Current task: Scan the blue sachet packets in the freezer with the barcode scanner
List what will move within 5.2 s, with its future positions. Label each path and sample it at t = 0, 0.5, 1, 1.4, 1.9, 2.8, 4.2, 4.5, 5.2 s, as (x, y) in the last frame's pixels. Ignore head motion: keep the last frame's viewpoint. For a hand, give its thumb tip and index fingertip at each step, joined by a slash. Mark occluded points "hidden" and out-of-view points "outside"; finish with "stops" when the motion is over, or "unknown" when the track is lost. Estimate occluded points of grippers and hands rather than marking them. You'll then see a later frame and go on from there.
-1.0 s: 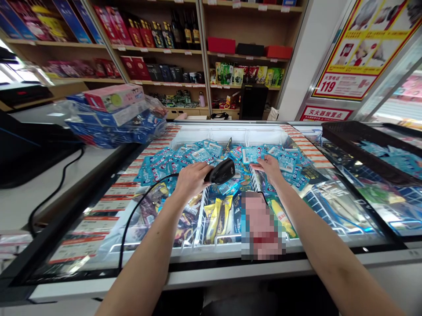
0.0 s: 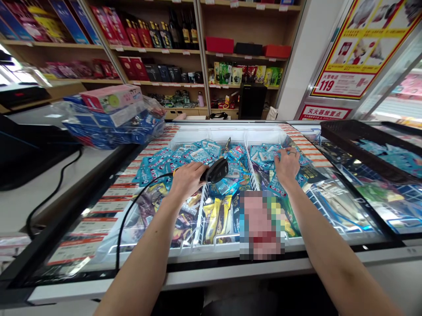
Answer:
black barcode scanner: (214, 172) (212, 170) (209, 169) (210, 169) (212, 171) (218, 173) (209, 168) (207, 167) (198, 162)
blue sachet packet: (232, 171) (232, 171) (232, 171) (232, 171) (235, 173) (246, 159) (273, 151) (275, 157) hidden
left hand: (206, 177)/(208, 170) (203, 177)/(206, 169) (201, 176)/(203, 168) (202, 176)/(203, 169) (204, 177)/(205, 170) (209, 179)/(210, 171) (201, 174)/(203, 167) (198, 174)/(199, 167) (191, 170)/(190, 164)
right hand: (277, 155)/(279, 152) (260, 175)/(266, 171) (245, 171)/(238, 165) (244, 169)/(241, 163) (242, 179)/(243, 164) (255, 162)/(255, 154) (282, 153)/(286, 145) (268, 157)/(270, 153) (241, 166)/(238, 161)

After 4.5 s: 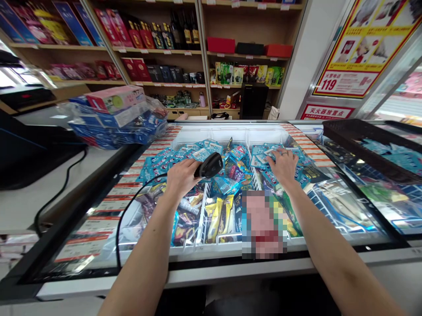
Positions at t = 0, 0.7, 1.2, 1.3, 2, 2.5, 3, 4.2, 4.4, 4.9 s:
black barcode scanner: (209, 167) (200, 161) (204, 164) (204, 164) (209, 166) (213, 168) (217, 171) (218, 172) (213, 168) (206, 165)
blue sachet packet: hidden hidden (224, 163) (225, 164) (239, 159) (239, 158) (241, 159) (242, 158) (253, 155) (270, 155)
left hand: (201, 173)/(202, 166) (193, 170)/(192, 164) (196, 171)/(197, 164) (196, 172)/(197, 165) (201, 173)/(202, 165) (204, 175)/(206, 167) (207, 178)/(210, 169) (209, 177)/(211, 170) (204, 175)/(206, 167) (196, 173)/(198, 165)
right hand: (270, 157)/(272, 152) (243, 165)/(240, 160) (219, 171)/(223, 156) (219, 175)/(223, 158) (244, 157)/(245, 153) (242, 164)/(244, 154) (250, 157)/(249, 151) (252, 156)/(251, 150) (262, 152)/(258, 147) (268, 155)/(273, 152)

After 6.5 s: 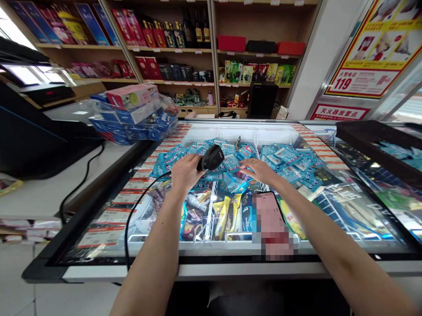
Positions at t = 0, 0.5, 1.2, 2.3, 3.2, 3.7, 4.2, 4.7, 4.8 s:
black barcode scanner: (210, 160) (214, 162) (230, 171) (231, 171) (225, 168) (222, 166) (221, 165) (216, 162) (213, 161)
smartphone with pink screen: (273, 226) (273, 226) (273, 226) (273, 226) (273, 226) (273, 226) (271, 224) (252, 225) (250, 225)
blue sachet packet: (231, 162) (236, 163) (254, 157) (253, 158) (274, 158) (274, 159) hidden hidden hidden
left hand: (204, 168)/(203, 161) (207, 170)/(208, 162) (221, 177)/(223, 170) (222, 177)/(224, 170) (217, 174)/(218, 166) (214, 172)/(215, 164) (213, 172)/(214, 164) (208, 172)/(208, 163) (205, 171)/(206, 162)
right hand: (242, 172)/(240, 169) (237, 170)/(243, 161) (263, 161)/(265, 153) (263, 162)/(264, 154) (282, 159)/(283, 153) (273, 161)/(277, 154) (267, 162)/(268, 156) (227, 165)/(230, 157) (222, 166)/(227, 159)

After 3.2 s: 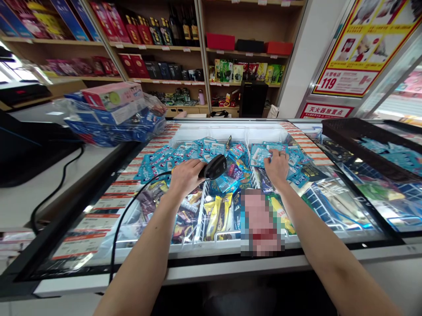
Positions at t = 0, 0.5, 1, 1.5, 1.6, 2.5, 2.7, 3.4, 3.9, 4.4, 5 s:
black barcode scanner: (213, 169) (210, 167) (208, 166) (203, 163) (201, 162) (200, 162) (201, 163) (208, 167) stops
smartphone with pink screen: (260, 222) (260, 222) (259, 222) (240, 225) (238, 225) (230, 233) stops
blue sachet packet: hidden hidden hidden hidden hidden hidden (216, 151) (228, 160) (234, 154) (236, 152) (251, 154)
left hand: (204, 174)/(206, 167) (201, 173)/(203, 165) (200, 173)/(201, 164) (195, 173)/(195, 163) (192, 172)/(193, 163) (191, 172)/(192, 163) (192, 172)/(193, 163) (198, 171)/(201, 165) (202, 175)/(204, 167) stops
right hand: (270, 158)/(271, 151) (261, 159)/(265, 153) (255, 161)/(256, 155) (215, 165)/(218, 157) (210, 167)/(216, 160) (220, 170)/(224, 182) (216, 158)/(215, 151) (230, 167)/(237, 158) (239, 159)/(242, 154) (241, 158)/(244, 152) (256, 156)/(256, 148)

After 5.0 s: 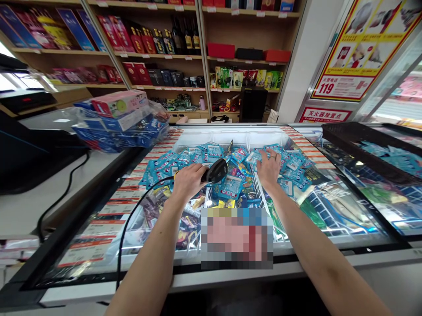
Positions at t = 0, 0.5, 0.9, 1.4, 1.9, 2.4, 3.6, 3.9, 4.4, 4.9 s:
black barcode scanner: (215, 172) (214, 172) (214, 172) (219, 174) (221, 176) (222, 176) (223, 176) (223, 176) (223, 176) (217, 172)
blue sachet packet: (231, 186) (231, 186) (234, 181) (247, 162) (245, 165) (248, 163) (248, 163) (248, 163) (248, 162) (264, 162)
left hand: (206, 179)/(208, 171) (207, 178)/(207, 171) (207, 179)/(208, 171) (209, 180)/(212, 173) (213, 181)/(214, 174) (213, 181)/(215, 175) (215, 182)/(216, 175) (215, 182)/(216, 175) (215, 181)/(217, 175) (208, 179)/(210, 171)
right hand: (259, 161)/(259, 153) (243, 165)/(246, 167) (233, 190)/(238, 171) (254, 165)/(256, 157) (254, 164)/(255, 158) (257, 163)/(257, 157) (257, 162)/(257, 156) (257, 163)/(257, 156) (258, 163)/(256, 157) (275, 163)/(273, 159)

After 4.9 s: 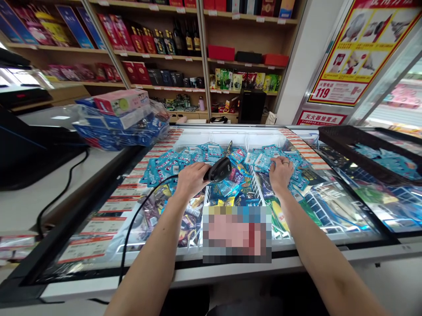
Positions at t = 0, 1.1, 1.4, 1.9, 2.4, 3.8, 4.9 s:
black barcode scanner: (218, 170) (200, 162) (198, 163) (201, 166) (209, 171) (217, 175) (210, 172)
blue sachet packet: hidden (214, 175) (213, 175) (229, 170) (241, 162) (240, 163) (260, 167)
left hand: (209, 177)/(211, 170) (195, 170)/(194, 164) (192, 171)/(191, 164) (194, 174)/(194, 166) (202, 178)/(203, 170) (210, 180)/(211, 173) (203, 179)/(205, 171)
right hand: (274, 163)/(272, 160) (233, 180)/(227, 170) (222, 187)/(216, 177) (231, 177)/(238, 166) (247, 168)/(249, 156) (248, 167)/(249, 156) (265, 170)/(267, 160)

